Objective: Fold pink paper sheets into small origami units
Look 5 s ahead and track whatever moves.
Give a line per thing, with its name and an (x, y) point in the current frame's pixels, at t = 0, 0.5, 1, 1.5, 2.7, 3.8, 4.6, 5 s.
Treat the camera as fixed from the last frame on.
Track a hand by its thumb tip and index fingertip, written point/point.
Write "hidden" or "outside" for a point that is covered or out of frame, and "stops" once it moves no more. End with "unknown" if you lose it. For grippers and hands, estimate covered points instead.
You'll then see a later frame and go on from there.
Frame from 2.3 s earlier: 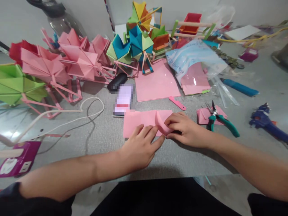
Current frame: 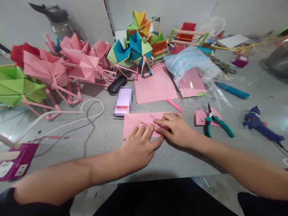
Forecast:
pink origami paper: (147, 123) (147, 123) (147, 122) (149, 122) (148, 121) (153, 109) (165, 111) (160, 114)
left hand: (152, 146)/(161, 135) (152, 146)/(161, 135) (154, 147)/(153, 129) (154, 146)/(154, 127) (153, 146)/(153, 129) (152, 127)/(148, 122) (148, 123)/(145, 125) (149, 126)/(145, 136)
right hand: (156, 129)/(152, 124) (157, 129)/(153, 120) (157, 130)/(154, 119) (162, 129)/(161, 117) (164, 123)/(168, 125) (161, 126)/(157, 116) (158, 134)/(162, 125) (175, 120)/(181, 100)

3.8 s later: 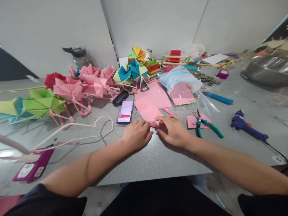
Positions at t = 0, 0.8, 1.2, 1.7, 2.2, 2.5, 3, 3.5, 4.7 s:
pink origami paper: (151, 116) (159, 117) (154, 118) (156, 134) (159, 133) (160, 133) (161, 133) (162, 134) (163, 130)
left hand: (151, 132)/(147, 128) (146, 128)/(144, 131) (146, 129)/(144, 138) (151, 139)/(149, 136) (149, 142)/(154, 125) (150, 148)/(151, 149) (150, 150)/(153, 147) (149, 146)/(153, 135) (151, 142)/(156, 143)
right hand: (157, 130)/(154, 122) (154, 134)/(157, 128) (167, 123)/(170, 107) (159, 137)/(159, 135) (161, 144)/(158, 147) (162, 146)/(155, 150) (162, 152)/(151, 153) (161, 163)/(155, 145) (162, 153)/(163, 150)

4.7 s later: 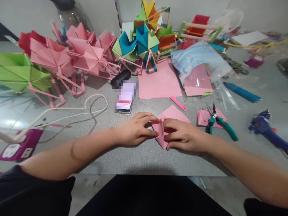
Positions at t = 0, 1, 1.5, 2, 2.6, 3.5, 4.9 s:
pink origami paper: (168, 124) (163, 121) stops
left hand: (152, 135)/(158, 137) (156, 131)/(155, 131) (159, 135)/(156, 130) (158, 135)/(155, 129) (156, 132)/(152, 129) (156, 130)/(151, 124) (153, 133)/(149, 127)
right hand: (164, 149)/(165, 146) (163, 149)/(169, 146) (162, 150)/(170, 145) (161, 150)/(170, 144) (161, 148)/(170, 143) (161, 146)/(168, 142) (159, 146)/(165, 139)

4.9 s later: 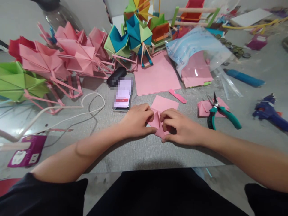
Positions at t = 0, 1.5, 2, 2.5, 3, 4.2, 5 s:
pink origami paper: (162, 114) (163, 110) (158, 115) (152, 149) (153, 153) (151, 153) (153, 146)
left hand: (154, 129)/(149, 123) (147, 121)/(150, 120) (152, 118)/(154, 120) (165, 148)/(160, 141) (166, 141)/(153, 145) (162, 141)/(149, 144) (159, 142)/(156, 141)
right hand: (161, 141)/(166, 133) (161, 131)/(165, 131) (169, 126)/(167, 124) (173, 130)/(176, 138) (168, 124)/(169, 133) (166, 125)/(169, 131) (167, 120)/(173, 126)

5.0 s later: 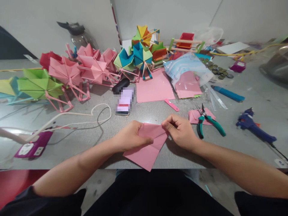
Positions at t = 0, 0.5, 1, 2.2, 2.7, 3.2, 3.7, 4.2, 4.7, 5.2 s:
pink origami paper: (147, 145) (147, 137) (151, 134) (156, 122) (156, 122) (154, 122) (154, 122) (153, 122) stops
left hand: (153, 141)/(150, 141) (149, 135)/(150, 120) (143, 124)/(150, 114) (146, 127)/(144, 107) (144, 125)/(147, 119) (156, 149)/(158, 134) (154, 148)/(158, 136) (154, 148)/(159, 136) (154, 147)/(159, 134) (145, 128)/(146, 124)
right hand: (160, 123)/(165, 128) (163, 121)/(166, 113) (161, 136)/(153, 135) (164, 120)/(169, 106) (163, 120)/(172, 124) (165, 125)/(160, 112) (162, 132)/(153, 121) (162, 131)/(152, 119) (159, 129)/(150, 116) (157, 130)/(149, 119)

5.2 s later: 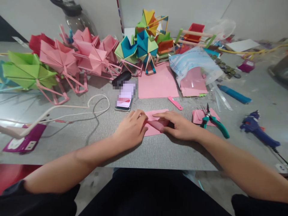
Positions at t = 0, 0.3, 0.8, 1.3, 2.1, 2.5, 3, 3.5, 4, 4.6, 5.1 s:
left hand: (146, 126)/(147, 122) (148, 126)/(146, 125) (148, 126)/(146, 125) (149, 127)/(146, 125) (151, 120)/(149, 120) (163, 164)/(163, 140) (161, 163)/(166, 135) (161, 161)/(163, 132) (161, 161)/(162, 133) (161, 158)/(160, 128) (162, 157)/(159, 128)
right hand: (159, 128)/(151, 117) (158, 127)/(153, 119) (156, 126)/(153, 123) (154, 126)/(154, 118) (162, 129)/(162, 121) (165, 126)/(162, 121) (164, 127)/(161, 121) (164, 127)/(159, 122) (162, 128)/(156, 119) (160, 126)/(157, 114) (160, 119)/(160, 114)

